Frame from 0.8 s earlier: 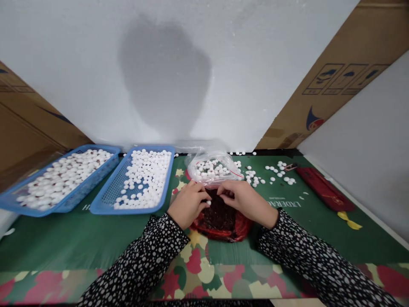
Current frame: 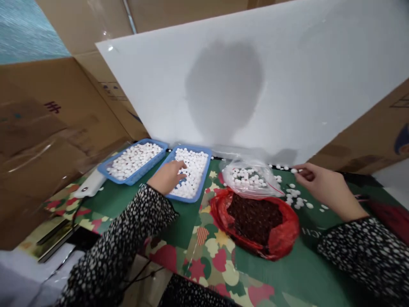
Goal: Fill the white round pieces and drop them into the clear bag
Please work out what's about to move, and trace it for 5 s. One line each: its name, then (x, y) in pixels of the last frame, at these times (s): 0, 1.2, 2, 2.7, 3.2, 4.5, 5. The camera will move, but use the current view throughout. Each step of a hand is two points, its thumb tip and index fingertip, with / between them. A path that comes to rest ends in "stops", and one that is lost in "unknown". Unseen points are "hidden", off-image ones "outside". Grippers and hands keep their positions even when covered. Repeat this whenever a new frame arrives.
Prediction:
handful of white round pieces: hidden hidden hidden (189, 165) (190, 158) (244, 203) (241, 196)
left hand: (188, 176)/(189, 172) (198, 176)/(198, 171) (199, 174)/(194, 172) (195, 165)/(192, 169) (194, 153)/(199, 154) (264, 191)/(258, 196) (250, 182)/(254, 182)
right hand: (295, 177)/(292, 172) (296, 191)/(292, 189) (295, 192)/(292, 189) (298, 190)/(294, 189) (287, 191)/(283, 191) (265, 200)/(265, 201) (282, 177)/(280, 178)

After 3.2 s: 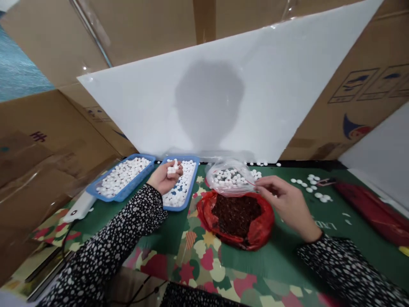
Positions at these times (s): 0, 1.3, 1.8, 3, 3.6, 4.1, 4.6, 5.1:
handful of white round pieces: (173, 169) (223, 203) (222, 197) (220, 202) (218, 195) stops
left hand: (177, 163)/(181, 164) (238, 190)/(236, 195) (228, 183)/(233, 182) (230, 184)/(228, 192) (228, 185)/(228, 186) (226, 188)/(226, 187) (228, 188)/(228, 189) (234, 193)/(230, 193)
right hand: (259, 187)/(257, 187) (239, 197)/(240, 199) (253, 174)/(252, 176) (232, 194)/(227, 188) (236, 186)/(235, 184) (235, 208)/(234, 205) (233, 211)/(230, 211) (239, 194)/(240, 196)

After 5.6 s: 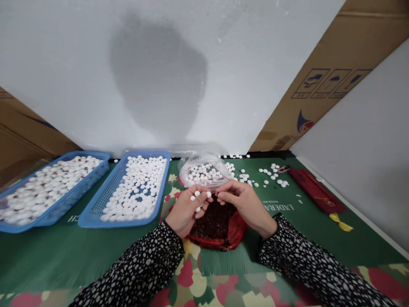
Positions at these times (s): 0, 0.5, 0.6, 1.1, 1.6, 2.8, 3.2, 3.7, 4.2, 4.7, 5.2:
white round piece: hidden hidden hidden hidden hidden (207, 195) (205, 194) (206, 193) (208, 197) (210, 201) (215, 212)
left hand: (211, 192)/(208, 194) (209, 192)/(208, 193) (209, 192)/(207, 193) (212, 194)/(209, 196) (213, 194)/(209, 197) (209, 193)/(208, 193) (207, 189)/(208, 195) (208, 192)/(207, 192) (212, 196)/(209, 198) (214, 199)/(212, 203) (210, 192)/(201, 193)
right hand: (217, 193)/(218, 194) (218, 194)/(215, 193) (219, 194)/(217, 191) (214, 198)/(215, 200) (215, 201)/(209, 195) (215, 206)/(214, 208) (215, 202)/(216, 207) (217, 200)/(218, 202) (215, 201)/(214, 202) (212, 203)/(208, 194) (216, 197)/(211, 196)

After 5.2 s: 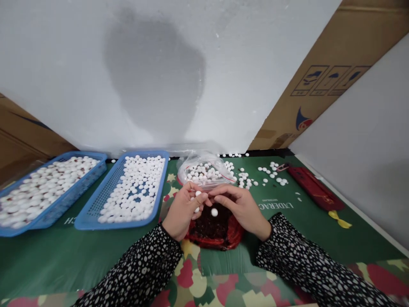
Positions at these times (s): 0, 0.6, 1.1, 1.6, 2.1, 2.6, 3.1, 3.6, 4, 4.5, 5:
handful of white round pieces: (197, 202) (185, 203) (189, 205) (191, 204) (192, 206) (191, 206) (190, 207) (191, 200) (190, 199) (191, 200) (194, 202)
white round piece: (214, 212) (207, 219) hidden hidden hidden hidden hidden hidden hidden hidden hidden
white round piece: hidden (192, 185) (197, 190) (200, 189) (204, 193) (199, 190) (201, 190) (205, 194) (204, 193) (205, 195) (209, 199)
left hand: (209, 192)/(200, 193) (192, 178)/(201, 183) (198, 187)/(205, 186) (201, 189)/(203, 187) (206, 192)/(205, 193) (202, 187)/(200, 191) (204, 189)/(201, 188) (208, 194)/(208, 192) (206, 193)/(205, 190) (208, 194)/(206, 195) (212, 197)/(210, 200)
right hand: (215, 197)/(210, 196) (206, 227)/(204, 223) (212, 204)/(206, 201) (211, 209)/(203, 209) (212, 202)/(215, 205) (210, 208)/(208, 208) (210, 211)/(209, 211) (215, 198)/(217, 199) (213, 198)/(214, 199) (212, 201)/(213, 203) (212, 199)/(215, 205)

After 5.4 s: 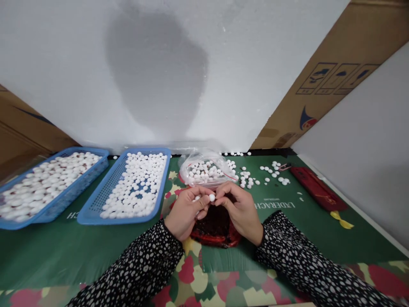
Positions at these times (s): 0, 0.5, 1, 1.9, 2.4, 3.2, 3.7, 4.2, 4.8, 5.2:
left hand: (215, 195)/(214, 198) (217, 197)/(213, 197) (213, 193)/(212, 198) (209, 190)/(209, 187) (208, 188)/(206, 187) (210, 190)/(207, 188) (209, 189)/(208, 188) (214, 194)/(211, 194) (212, 193)/(210, 191) (210, 191)/(209, 193)
right hand: (215, 196)/(217, 202) (216, 196)/(213, 200) (211, 196)/(210, 197) (212, 208)/(210, 210) (210, 212)/(209, 212) (214, 204)/(212, 207) (216, 195)/(209, 193) (218, 192)/(219, 190) (218, 193)/(218, 194) (217, 198)/(216, 196)

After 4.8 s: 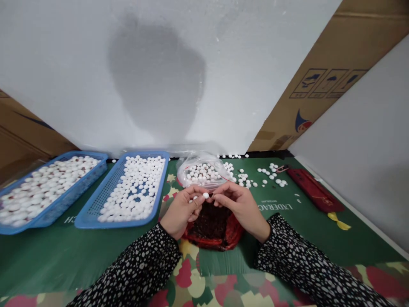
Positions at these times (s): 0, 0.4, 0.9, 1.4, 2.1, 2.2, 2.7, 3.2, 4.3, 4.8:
handful of white round pieces: (193, 200) (192, 202) (193, 200) (193, 201) (190, 209) (191, 210) (189, 204) (191, 209) (191, 208) (188, 204)
left hand: (210, 196)/(207, 194) (207, 194)/(207, 196) (210, 198)/(209, 198) (212, 200)/(206, 203) (203, 192)/(204, 193) (202, 190)/(203, 192) (202, 192)/(201, 191) (206, 194)/(205, 195) (204, 194)/(200, 195) (195, 184)/(198, 197)
right hand: (215, 196)/(215, 197) (214, 200)/(213, 199) (211, 202)/(212, 204) (210, 204)/(203, 196) (208, 211)/(202, 207) (206, 211)/(200, 207) (210, 202)/(212, 204) (211, 199)/(211, 199) (212, 179)/(207, 167) (210, 209)/(207, 211)

